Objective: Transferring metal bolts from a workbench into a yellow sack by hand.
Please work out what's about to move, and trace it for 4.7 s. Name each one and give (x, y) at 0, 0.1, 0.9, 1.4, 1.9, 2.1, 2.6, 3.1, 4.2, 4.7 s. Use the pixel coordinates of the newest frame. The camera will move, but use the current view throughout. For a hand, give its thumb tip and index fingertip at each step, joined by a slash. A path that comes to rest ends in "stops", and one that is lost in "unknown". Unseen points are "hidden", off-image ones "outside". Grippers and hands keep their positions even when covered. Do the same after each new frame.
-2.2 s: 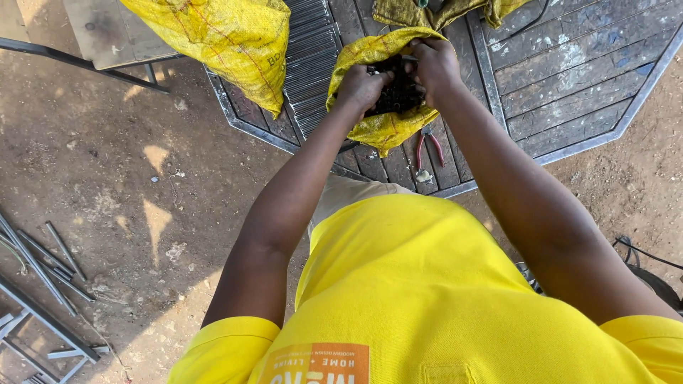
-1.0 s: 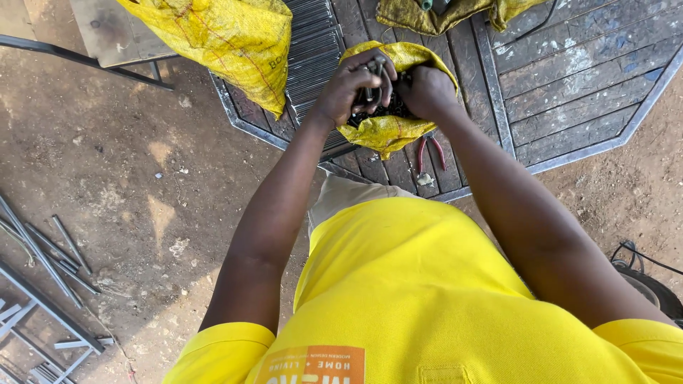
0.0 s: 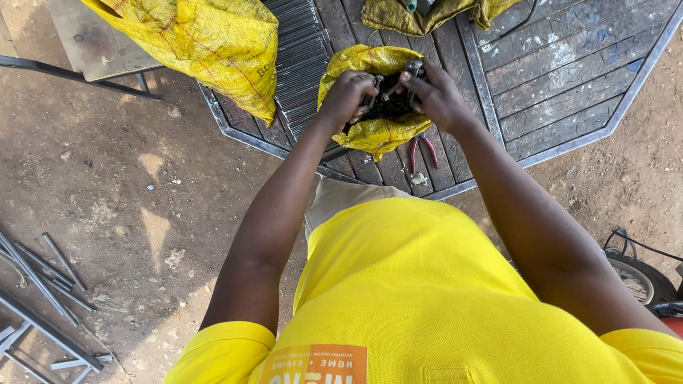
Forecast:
handful of metal bolts: (370, 91) (363, 93) (363, 88) (363, 85) (359, 93) (367, 99) (358, 98) (347, 81) (375, 82) (365, 75)
handful of metal bolts: (409, 79) (417, 83) (408, 97) (414, 90) (421, 83) (413, 90) (418, 83) hidden (423, 72) (407, 49)
left hand: (371, 90)/(368, 96) (365, 91)/(369, 95) (380, 99)/(380, 94) (371, 83)/(362, 67) (364, 84)/(374, 85) (375, 89)/(383, 84) (375, 78)/(375, 87) (380, 79)/(363, 84) (385, 97)/(376, 81) (369, 65)/(371, 71)
right hand: (407, 77)/(400, 73) (414, 73)/(410, 72) (403, 105)/(408, 101) (393, 100)/(395, 88) (407, 83)/(412, 86) (401, 87)/(405, 90) (399, 83)/(400, 87) (405, 99)/(408, 86) (411, 66)/(412, 75) (417, 19)/(411, 24)

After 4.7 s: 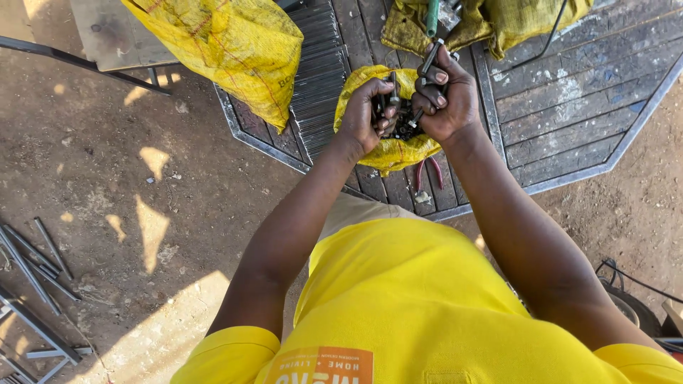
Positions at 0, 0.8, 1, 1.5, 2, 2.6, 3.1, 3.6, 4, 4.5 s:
small yellow sack of nuts and bolts: (393, 119) (393, 119) (393, 119) (393, 119) (393, 119) (409, 122) (406, 115) (396, 164) (399, 143) (406, 137)
handful of metal bolts: (386, 98) outside outside outside hidden hidden hidden hidden hidden hidden
handful of metal bolts: (429, 77) outside outside outside hidden hidden hidden hidden hidden hidden
left hand: (390, 88)/(390, 93) outside outside outside unknown
right hand: (441, 50)/(435, 54) outside outside outside (424, 7)/(424, 8) (431, 146)/(434, 151) (445, 98)/(459, 84) (449, 131)/(440, 139) (473, 106)/(457, 121) (411, 186)/(422, 180)

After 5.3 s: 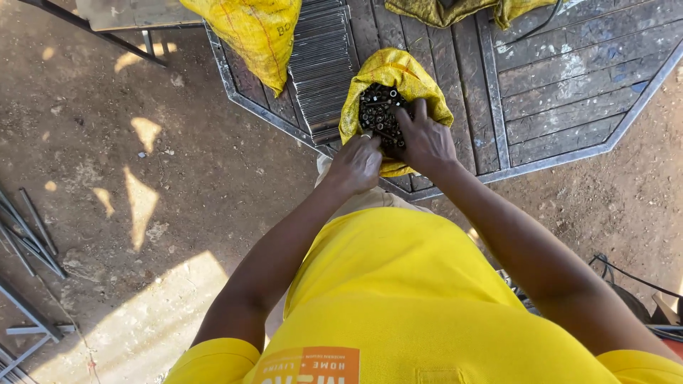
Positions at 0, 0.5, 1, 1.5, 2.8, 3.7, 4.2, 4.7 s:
left hand: (376, 163)/(368, 165) (383, 167)/(369, 171) (375, 147)/(366, 158) (375, 134)/(375, 139) (379, 94)/(381, 93) (380, 101)/(395, 93) (391, 100)/(388, 98) (391, 95)/(389, 101)
right hand: (391, 150)/(398, 119) (383, 108)/(381, 95) (377, 125)/(380, 110) (399, 119)/(404, 93) (392, 108)/(398, 88) (414, 108)/(410, 93) (412, 112)/(408, 103) (411, 111)/(409, 106)

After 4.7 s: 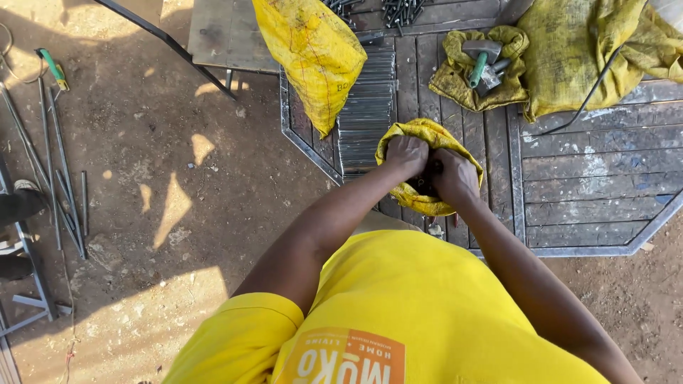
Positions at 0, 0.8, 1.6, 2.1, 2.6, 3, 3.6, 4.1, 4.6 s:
handful of metal bolts: hidden (439, 157) (442, 164) (447, 164) (445, 158) (440, 166) (446, 173) (437, 170) (441, 168)
left hand: (419, 153)/(417, 159) (414, 154)/(426, 140) (407, 166)/(403, 168) (418, 176)/(406, 183) (420, 165)/(417, 163) (414, 181)/(407, 186) (404, 170)/(401, 175) (421, 157)/(413, 162) (402, 165)/(398, 169)
right hand: (434, 169)/(432, 164) (433, 161)/(444, 153) (437, 168)/(443, 159) (441, 168)/(447, 158) (439, 161)/(441, 153) (440, 161)/(439, 159) (449, 159)/(444, 156) (428, 177)/(434, 169) (424, 165)/(432, 168)

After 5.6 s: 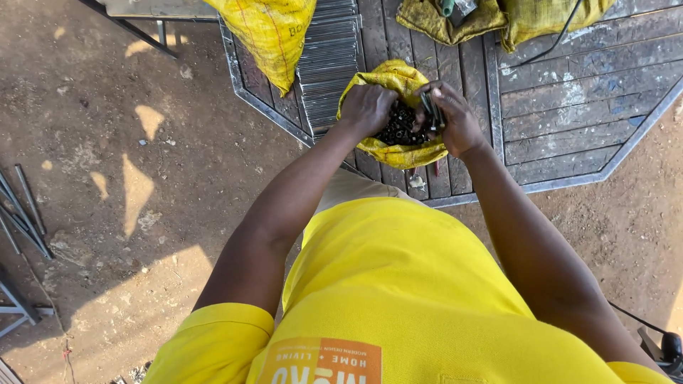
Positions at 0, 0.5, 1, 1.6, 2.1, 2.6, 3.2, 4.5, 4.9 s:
handful of metal bolts: hidden hidden (382, 97) (381, 89) (380, 81) (382, 89) hidden (375, 80) (372, 81)
handful of metal bolts: (432, 110) (429, 118) (426, 125) hidden hidden (425, 91) hidden (414, 101) (417, 107)
left hand: (386, 104)/(384, 108) (378, 106)/(381, 110) (382, 106)/(385, 100) (373, 101)/(385, 104) (399, 78)/(392, 81) (392, 102)/(384, 103) (389, 100)/(389, 108) (394, 87)/(379, 76) (379, 104)/(375, 101)
right hand: (430, 96)/(419, 92) (409, 130)/(414, 124) (419, 112)/(414, 113) (406, 107)/(407, 115) (409, 106)/(408, 99) (411, 97)/(411, 97) (408, 107)/(409, 96) (399, 97)/(405, 94) (401, 105)/(410, 99)

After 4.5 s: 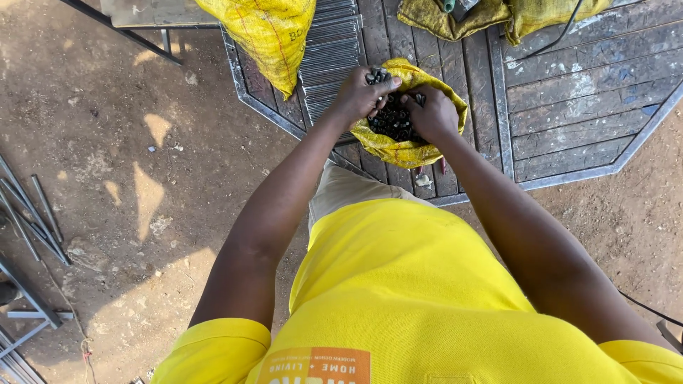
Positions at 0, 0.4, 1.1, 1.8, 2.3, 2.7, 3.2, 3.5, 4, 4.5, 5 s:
handful of metal bolts: (378, 80) (376, 81) (371, 84) hidden hidden (381, 94) (380, 103) (393, 107) (391, 99) (410, 108) (396, 91)
handful of metal bolts: (418, 99) (422, 106) (430, 123) (414, 95) (409, 95) (434, 96) (440, 106) (443, 106) (442, 113) (437, 128) (443, 128)
left hand: (398, 87)/(383, 76) (384, 104)/(379, 101) (389, 88)/(387, 90) (378, 107)/(377, 107) (381, 100)/(381, 108) (376, 108)/(370, 108) (384, 121)/(379, 107) (389, 122)/(391, 113) (400, 109)/(397, 109) (397, 116)/(406, 107) (409, 93)/(406, 100)
right hand: (403, 96)/(409, 93) (406, 103)/(415, 97) (432, 113)/(421, 114) (406, 99)/(413, 100) (404, 104)/(410, 100) (422, 104)/(424, 99) (448, 95)/(436, 94) (430, 99)/(428, 91) (461, 77)/(433, 81) (443, 99)/(427, 114) (451, 89)/(435, 114)

